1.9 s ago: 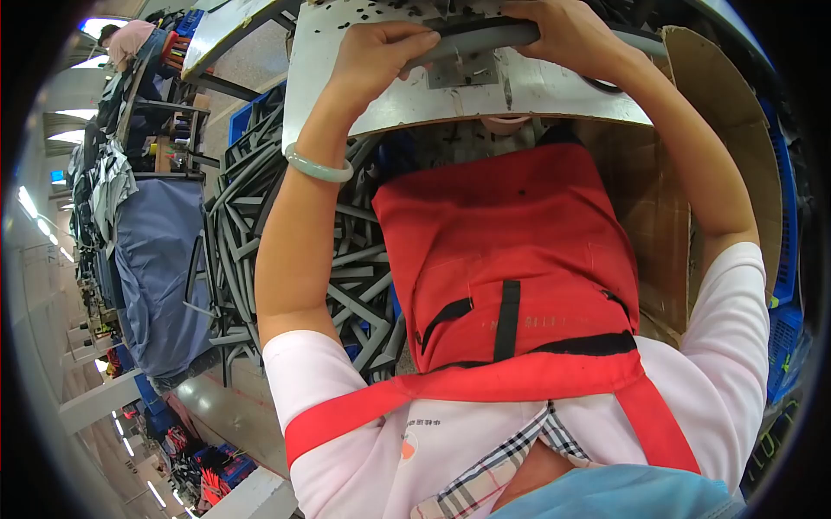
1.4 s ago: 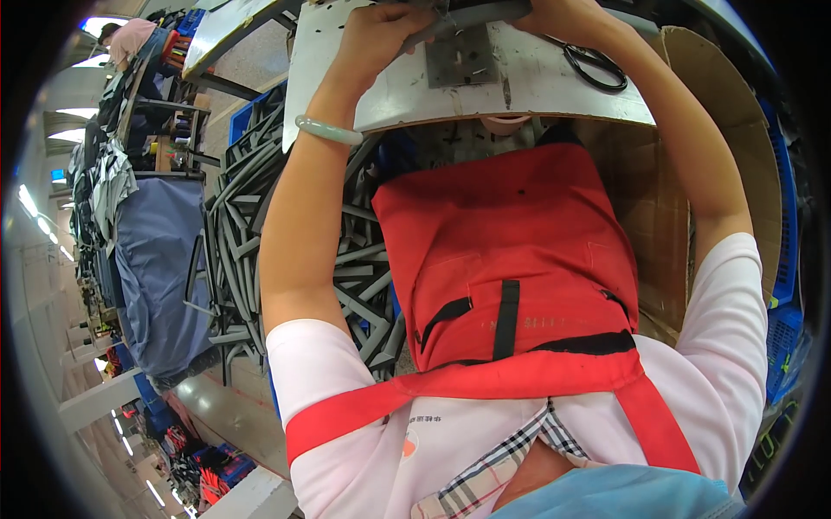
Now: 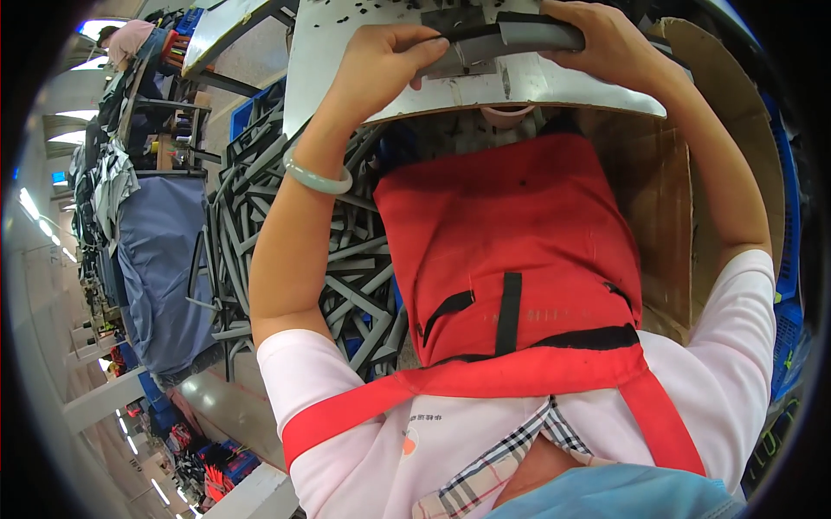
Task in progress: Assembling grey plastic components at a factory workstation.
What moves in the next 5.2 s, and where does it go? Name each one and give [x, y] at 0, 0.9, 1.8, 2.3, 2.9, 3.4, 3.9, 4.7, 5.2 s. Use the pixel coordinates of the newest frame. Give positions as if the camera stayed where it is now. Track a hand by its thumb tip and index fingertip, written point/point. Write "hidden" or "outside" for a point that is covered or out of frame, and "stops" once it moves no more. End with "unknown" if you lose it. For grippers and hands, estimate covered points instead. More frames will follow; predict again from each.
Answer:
long grey segmented strip: [448, 57] [382, 27] [467, 81] [455, 27] [456, 23] [410, 36] [429, 139] [488, 77] [462, 34]
bunch of grey strips: [578, 36] hidden [595, 43] [600, 23] [601, 18] [568, 29] [538, 84] [603, 46] [598, 29]
left hand: [447, 49]/[443, 49] [382, 5]/[390, 11] [444, 81]/[442, 86] [438, 24]/[441, 28] [433, 23]/[437, 23] [423, 27]/[415, 33] [432, 97]/[432, 106] [474, 87]/[477, 85] [441, 35]/[445, 37]
right hand: [555, 58]/[564, 31] [548, 8]/outside [565, 76]/[572, 26] [558, 40]/outside [553, 34]/outside [572, 53]/[555, 14] [533, 112]/[513, 60] [574, 80]/[572, 6] [550, 41]/outside

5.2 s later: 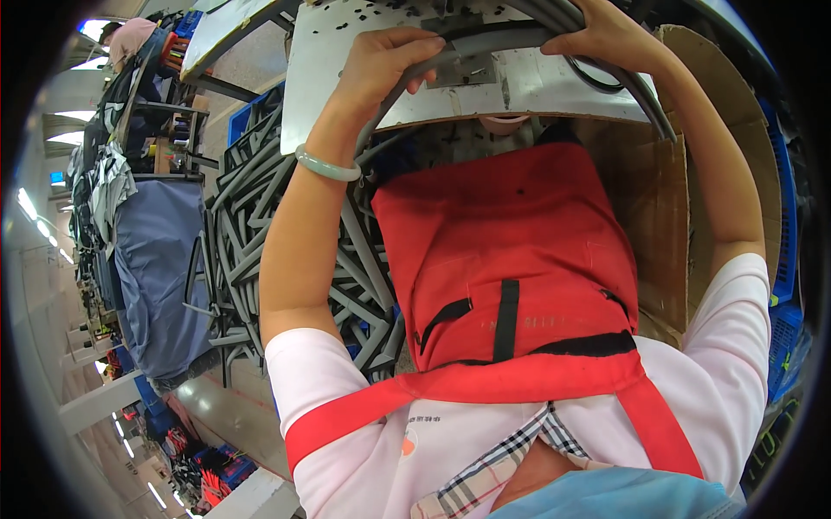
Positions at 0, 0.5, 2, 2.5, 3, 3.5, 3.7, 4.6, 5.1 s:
long grey segmented strip: [461, 44] [453, 20] [479, 97] [467, 44] [457, 25] [430, 144] [474, 126] [477, 78] [441, 41]
bunch of grey strips: [597, 39] [606, 39] [625, 69] [624, 43] [626, 41] [532, 172] [533, 144] [631, 70] [620, 42]
left hand: [440, 45]/[444, 47] [419, 16]/[427, 24] [431, 95]/[434, 106] [432, 44]/[433, 44] [419, 26]/[426, 27] [491, 81]/[482, 76] [505, 72]/[506, 72] [450, 84]/[448, 79] [437, 41]/[439, 39]
right hand: [549, 52]/outside [532, 26]/outside [633, 112]/[612, 66] [582, 48]/[590, 31] [572, 28]/[570, 14] [499, 169]/[485, 152] [484, 151]/[477, 138] [603, 82]/[595, 48] [590, 54]/[593, 40]

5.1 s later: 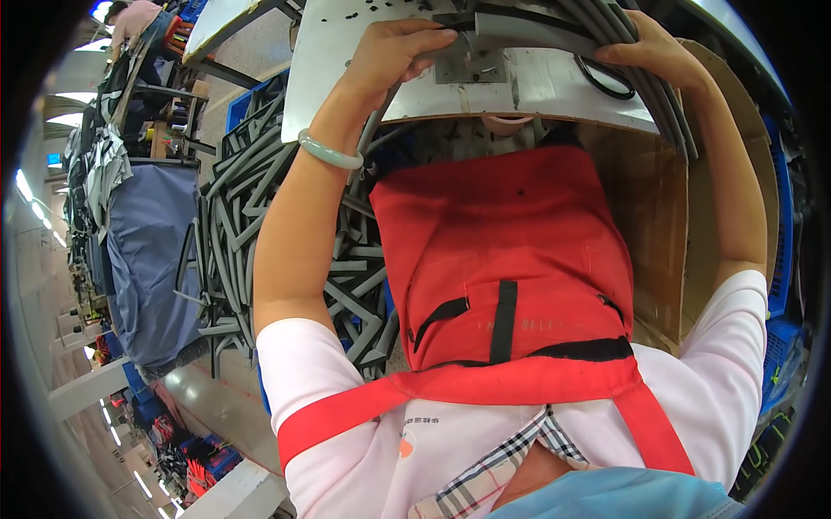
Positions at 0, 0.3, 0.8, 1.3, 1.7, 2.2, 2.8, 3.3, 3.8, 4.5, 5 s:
long grey segmented strip: [454, 36] [450, 32] [398, 68] [374, 105] [366, 110] [370, 101] [577, 204] [529, 216] [487, 203] [444, 41] [420, 4]
bunch of grey strips: [634, 52] [635, 47] [650, 61] [605, 192] [720, 245] [668, 248] hidden hidden hidden hidden hidden
left hand: [451, 35]/[452, 34] [447, 28]/[451, 28] [421, 12]/[430, 15] [375, 62]/[380, 77] [368, 66]/[373, 86] [373, 63]/[377, 84] [527, 220]/[535, 190] [488, 230]/[489, 219] [486, 192]/[488, 190] [452, 32]/[445, 33] outside/[418, 6]
right hand: [604, 61]/[607, 47] [604, 55]/[603, 40] [617, 52]/[612, 35] [617, 211]/[590, 187] [737, 216]/[735, 202] [696, 257]/[704, 251] [551, 215]/[536, 205] [567, 245]/[567, 247] [543, 210]/[532, 176] [513, 42]/[507, 10] [526, 6]/outside

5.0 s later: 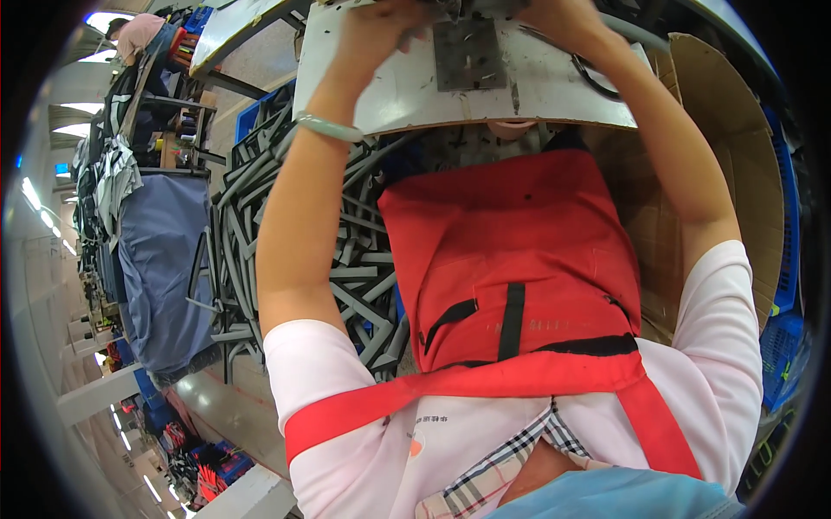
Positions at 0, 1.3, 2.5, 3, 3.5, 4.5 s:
long grey segmented strip: [415, 16] [460, 117] [375, 78] [426, 183] [470, 70] [396, 46]
bunch of grey strips: [565, 16] [577, 67] [597, 29] [552, 117] [608, 55] [637, 55]
left hand: [407, 10]/[414, 18] [445, 115]/[450, 116] [397, 23]/[405, 30] [452, 113]/[454, 116] [453, 76]/[447, 68] [402, 12]/[413, 22]
right hand: [518, 11]/outside [535, 100]/[513, 48] [537, 32]/outside [507, 144]/[487, 111] [562, 80]/[559, 15] [559, 25]/outside

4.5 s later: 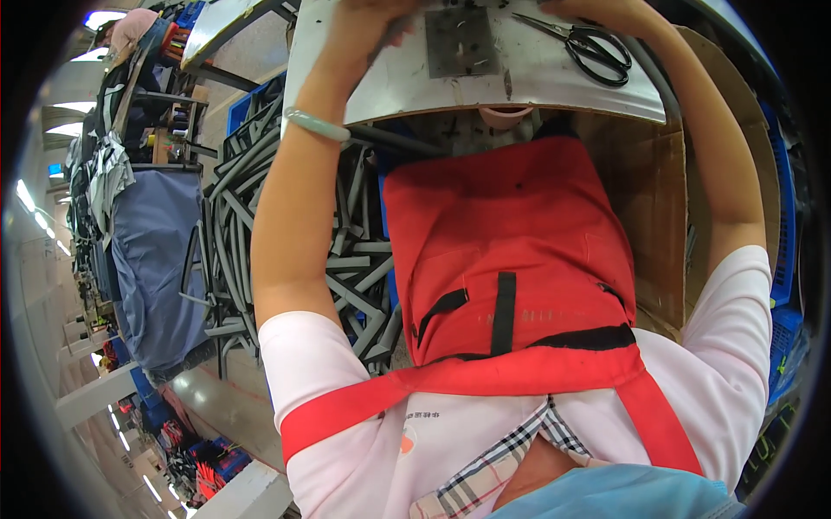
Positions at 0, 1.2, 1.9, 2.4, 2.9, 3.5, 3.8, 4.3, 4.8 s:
long grey segmented strip: [383, 32] [457, 28] [449, 8] [507, 99] [469, 79] [456, 25] [453, 17] [366, 118] [362, 132]
bunch of grey strips: [630, 39] [612, 26] [613, 19] [537, 139] [606, 56] [612, 38] [613, 28] [673, 136] [713, 210]
left hand: outside/[400, 8] [436, 29]/[431, 25] [416, 7]/[421, 12] [519, 55]/[513, 60] [446, 80]/[450, 78] [436, 23]/[434, 23] [421, 16]/[423, 14] [361, 45]/[368, 50] [355, 58]/[359, 63]
right hand: [550, 8]/outside [587, 45]/[585, 17] [574, 23]/outside [468, 167]/[463, 159] [601, 85]/[589, 25] [584, 48]/[570, 19] [579, 34]/[575, 10] [671, 67]/[648, 42] [738, 194]/[729, 165]

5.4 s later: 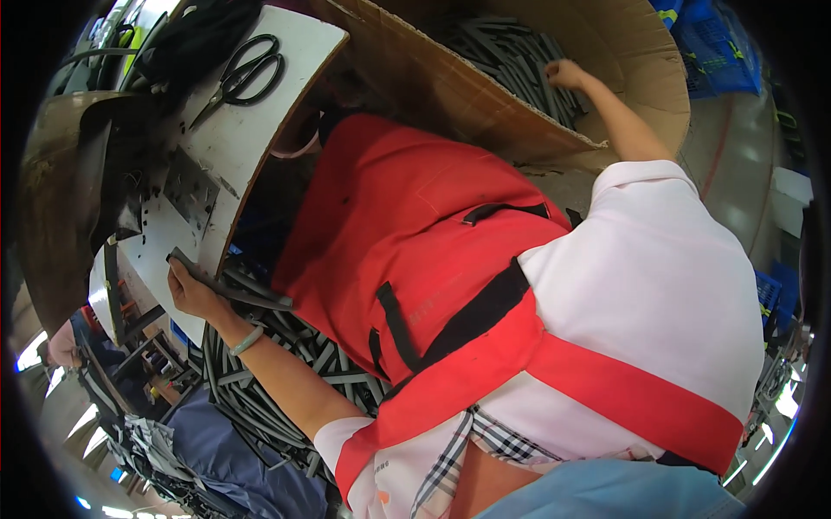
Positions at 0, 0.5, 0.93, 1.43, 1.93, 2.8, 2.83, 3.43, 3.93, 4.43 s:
long grey segmented strip: [226, 288] [346, 232] [303, 260] [198, 236] [176, 222] [236, 286] [240, 265] [200, 241] [172, 215] [154, 242]
short grey strip: hidden hidden hidden hidden hidden [255, 225] [267, 230] [219, 112] [195, 91] [184, 85]
left hand: [171, 260]/[181, 254] [322, 244]/[303, 228] [292, 283]/[300, 276] [187, 246]/[193, 237] [163, 223]/[170, 214] [196, 208]/[199, 201] [218, 195]/[220, 187] [195, 262]/[206, 252] [161, 227]/[168, 219] [143, 220]/[161, 221]
right hand: [548, 82]/[544, 68] [320, 285]/[298, 270] [388, 222]/[374, 210] [223, 181]/[198, 177] [195, 165]/[172, 157] [257, 267]/[242, 268] [273, 290]/[260, 291] [219, 156]/[183, 145] [198, 147]/[182, 114] [190, 117]/[180, 83]

